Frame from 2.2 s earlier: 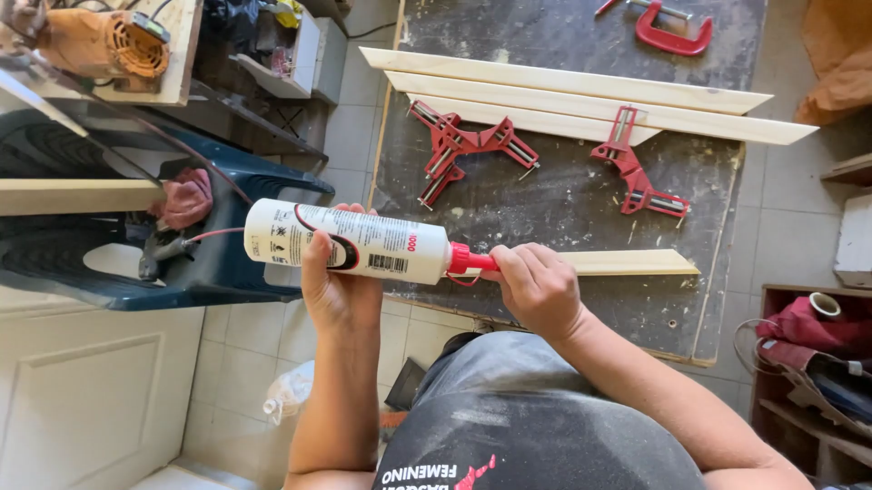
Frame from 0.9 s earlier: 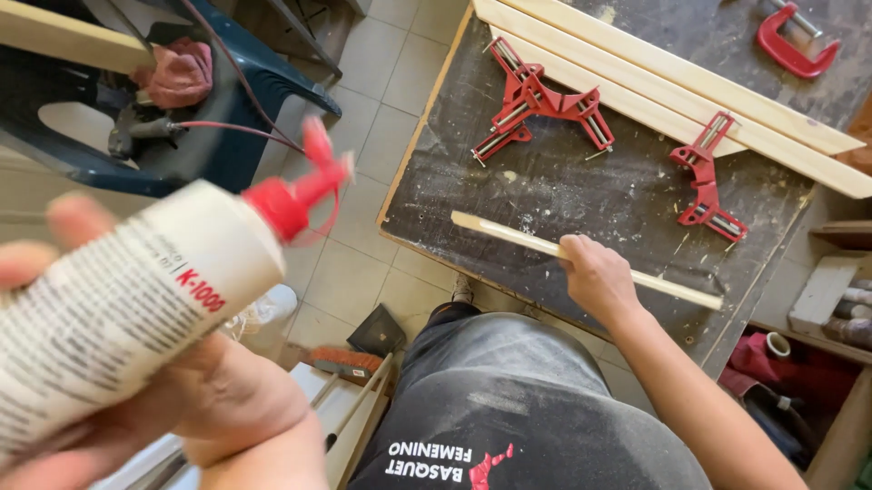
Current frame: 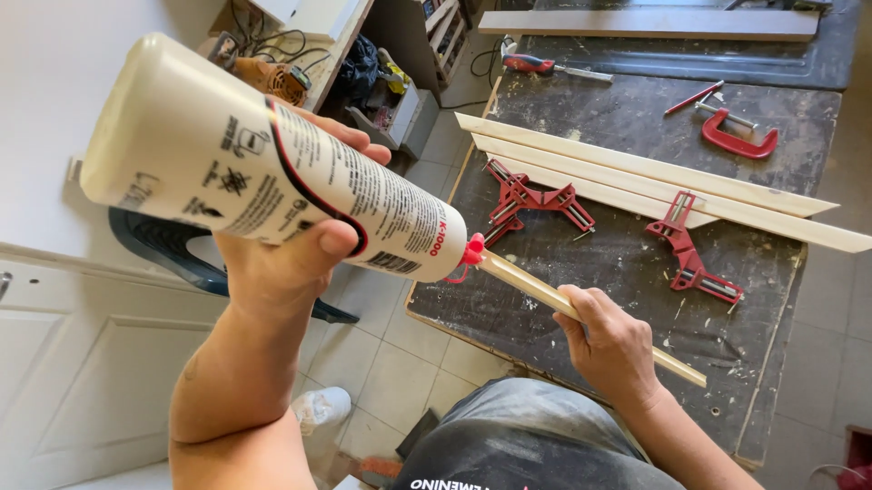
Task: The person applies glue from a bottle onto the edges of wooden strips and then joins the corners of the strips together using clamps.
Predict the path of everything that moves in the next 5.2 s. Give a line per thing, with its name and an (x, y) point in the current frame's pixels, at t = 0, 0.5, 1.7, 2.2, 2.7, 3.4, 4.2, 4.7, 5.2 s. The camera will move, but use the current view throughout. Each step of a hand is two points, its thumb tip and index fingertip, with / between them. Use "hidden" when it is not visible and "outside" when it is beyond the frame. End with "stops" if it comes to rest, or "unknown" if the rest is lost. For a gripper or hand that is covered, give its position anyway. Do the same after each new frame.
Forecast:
white glue bottle with red nozzle: (300, 177) (329, 174) (322, 196) (306, 174) (301, 179) (282, 172) (287, 190) (443, 166) (710, 204)
short mitered wooden strip: (586, 316) (599, 322) (599, 325) (595, 322) (595, 322) (586, 318) (589, 322) (581, 336) (558, 355)
left hand: (342, 231)/(294, 112) (397, 222)/(313, 124) (409, 245)/(371, 210) (392, 223)/(336, 183) (382, 222)/(317, 178) (365, 207)/(295, 160) (361, 229)/(290, 171) (482, 211)/(401, 100) (786, 315)/(757, 216)
right hand: (562, 310)/(565, 294) (569, 311)/(570, 296) (567, 312)/(568, 297) (567, 313)/(569, 297) (565, 314)/(566, 297) (563, 315)/(564, 300) (555, 311)/(554, 296) (484, 342)/(477, 343) (486, 384)/(470, 369)

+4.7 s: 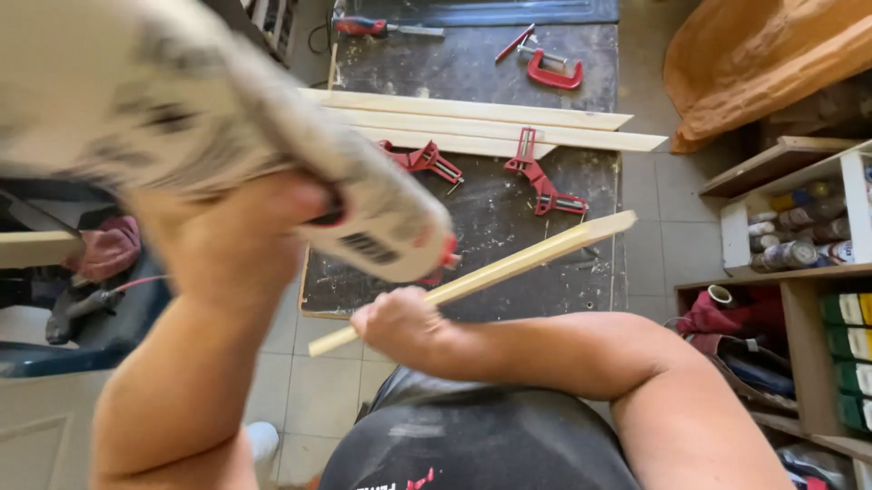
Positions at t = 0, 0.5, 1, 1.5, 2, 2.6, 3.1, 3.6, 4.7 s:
white glue bottle with red nozzle: (245, 129) (506, 102) (626, 94) (714, 85) (751, 89) (580, 89) (231, 238) (222, 285) (207, 296)
short mitered wooden strip: (470, 283) (457, 308) (453, 307) (447, 312) (450, 314) (455, 314) (491, 273) stops
short mitered wooden strip: (456, 146) (456, 146) (456, 146) (456, 146) (456, 146) (456, 146) (456, 146) (456, 146) (326, 115)
red corner clamp: (540, 181) (540, 181) (540, 181) (540, 181) (540, 181) (540, 181) (540, 181) (538, 189) (486, 204)
left hand: (312, 175)/(154, 52) (591, 192)/(547, 106) (701, 188)/(685, 105) (795, 142)/(725, 36) (832, 151)/(762, 36) (647, 132)/(632, 68) (172, 211)/(221, 206) (172, 264)/(206, 266) (160, 278)/(189, 277)
right hand: (383, 320)/(377, 323) (399, 359)/(380, 351) (394, 363)/(376, 356) (394, 367)/(371, 358) (396, 366)/(371, 357) (387, 352)/(383, 355) (463, 287)/(448, 268) (533, 198)/(538, 176) (472, 132)/(481, 128)

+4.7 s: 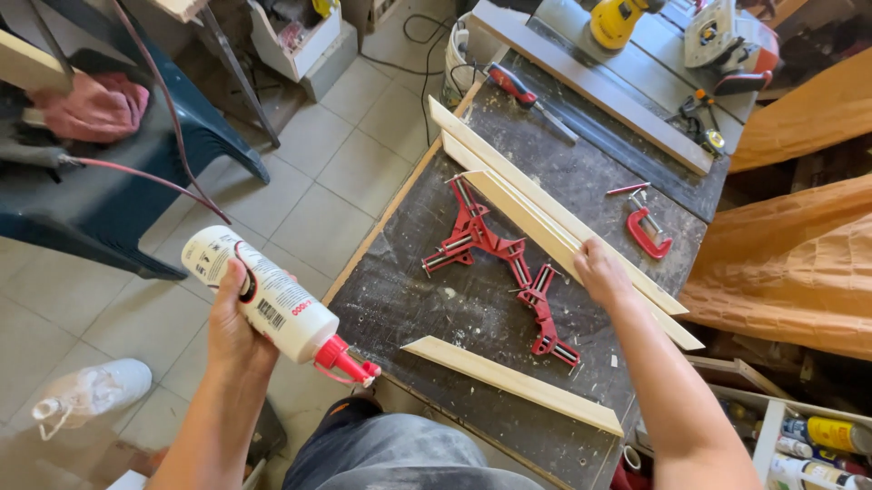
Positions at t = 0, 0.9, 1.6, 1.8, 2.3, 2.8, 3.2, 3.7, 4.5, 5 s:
white glue bottle with red nozzle: (270, 299) outside outside outside outside outside outside (831, 466) outside outside
short mitered wooden strip: (552, 238) (591, 433) (596, 441) (599, 447) (588, 426) (581, 410) (574, 400) (557, 435) (496, 439) (494, 436)
left hand: (235, 259)/(257, 263) outside outside unknown
right hand: (575, 258)/(581, 257) (546, 442)/(533, 440) (553, 448)/(542, 447) (555, 449)/(544, 450) (549, 437)/(543, 445) (548, 425)/(542, 431) (544, 421)/(541, 427) (507, 409)/(506, 422) (455, 444)/(439, 437) (453, 444)/(437, 437)

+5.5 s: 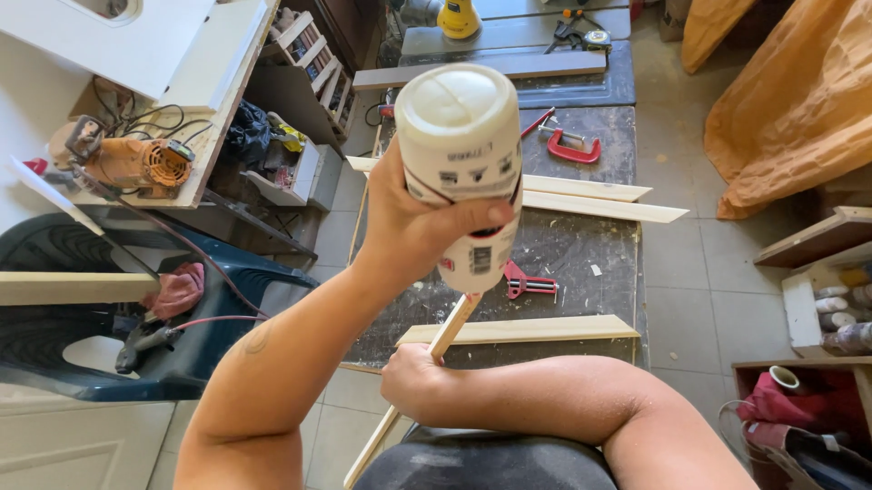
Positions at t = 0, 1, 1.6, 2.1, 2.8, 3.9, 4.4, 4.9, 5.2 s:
white glue bottle with red nozzle: (466, 177) (606, 125) (270, 297) (322, 296) (366, 175) hidden (365, 122) stops
short mitered wooden strip: (520, 331) (520, 331) (520, 331) (520, 331) (520, 331) (520, 331) (520, 331) (520, 331) (509, 347)
short mitered wooden strip: (425, 367) (457, 364) (508, 204) (513, 151) (478, 149) stops
red corner clamp: (515, 278) (515, 278) (515, 278) (515, 278) (515, 278) (533, 283) (537, 262) (557, 250) (557, 250)
red corner clamp: (440, 231) (440, 231) (440, 231) (440, 231) (440, 231) (440, 231) (440, 243) (472, 249) (474, 253)
left hand: (507, 217)/(473, 126) (601, 156)/(551, 89) (210, 289)/(240, 272) (316, 304)/(348, 309) (412, 259)/(396, 213) unknown
right hand: (425, 386)/(417, 390) (448, 392)/(443, 394) (489, 232)/(500, 212) (515, 174)/(516, 152) (391, 240)/(405, 197) (518, 281)/(527, 269) (523, 264)/(529, 247) (499, 293)/(500, 275) (501, 362)/(497, 331)

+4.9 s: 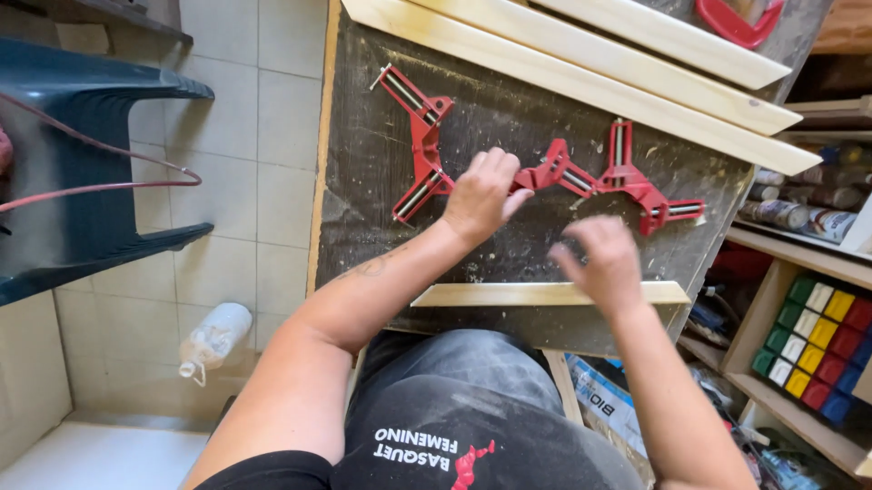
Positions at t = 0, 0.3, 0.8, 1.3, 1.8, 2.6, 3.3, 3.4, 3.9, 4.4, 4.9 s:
long mitered wooden strip: (579, 86) (579, 86) (582, 80) (579, 82) (589, 73) (513, 66) (297, 150) (300, 156) (325, 203) (356, 154) (375, 164)
long mitered wooden strip: (565, 44) (565, 44) (565, 44) (565, 44) (565, 44) (565, 44) (565, 44) (565, 44) (546, 10) outside outside
red corner clamp: (425, 143) (425, 143) (459, 147) stops
left hand: (524, 200)/(509, 178) (482, 206)/(476, 152) (463, 180)/(450, 140) (417, 161)/(406, 114) (430, 104)/(443, 36) (319, 229)/(320, 214) (283, 333)/(279, 332) (288, 339)/(276, 336) (298, 373)/(272, 363) (336, 332)/(305, 314) (384, 274)/(356, 266)
right hand: (556, 251)/(566, 231) (534, 317)/(540, 289) (599, 131)/(619, 90) (627, 118)/(634, 102) (628, 114)/(635, 103) (564, 104)/(600, 102) outside outside (504, 44)/(519, 5) (501, 72)/(507, 39) (495, 222)/(485, 198)

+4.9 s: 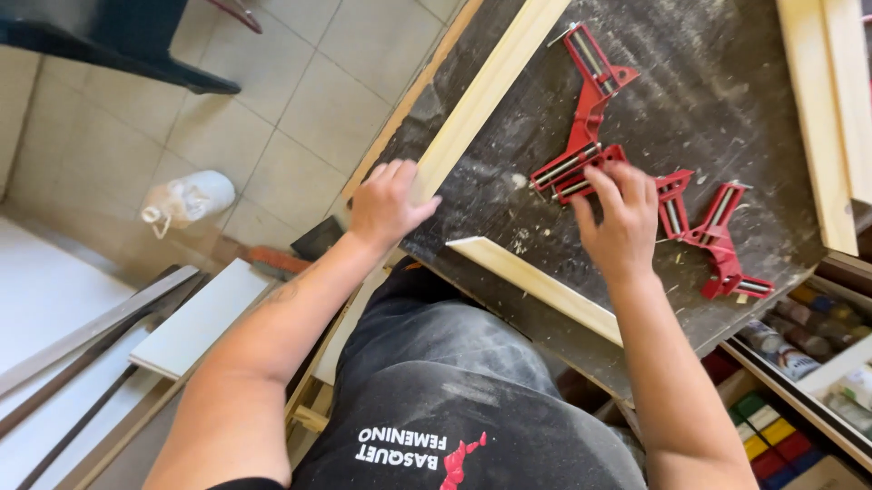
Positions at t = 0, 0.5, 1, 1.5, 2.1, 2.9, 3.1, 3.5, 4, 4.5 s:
short mitered wooden strip: (548, 290) (566, 316) (533, 313) (512, 304) (513, 299) (512, 307) (511, 304) (507, 304) (499, 305) (498, 302)
long mitered wooden strip: (484, 93) (512, 81) (506, 74) (490, 89) (491, 93) (500, 94) (500, 91) (501, 85) stops
left hand: (437, 205)/(416, 182) (478, 168)/(455, 144) (485, 152)/(463, 122) (494, 160)/(470, 105) (402, 260)/(402, 219) (407, 246)/(410, 239) (405, 246)/(408, 242) stops
right hand: (570, 205)/(580, 176) (518, 298)/(526, 276) (492, 297)/(500, 274) (470, 282)/(475, 264) (470, 278)/(474, 258) (454, 273)/(459, 250) (451, 269)/(455, 246) (445, 269)/(450, 241) (420, 257)/(424, 227) (418, 256)/(423, 228)

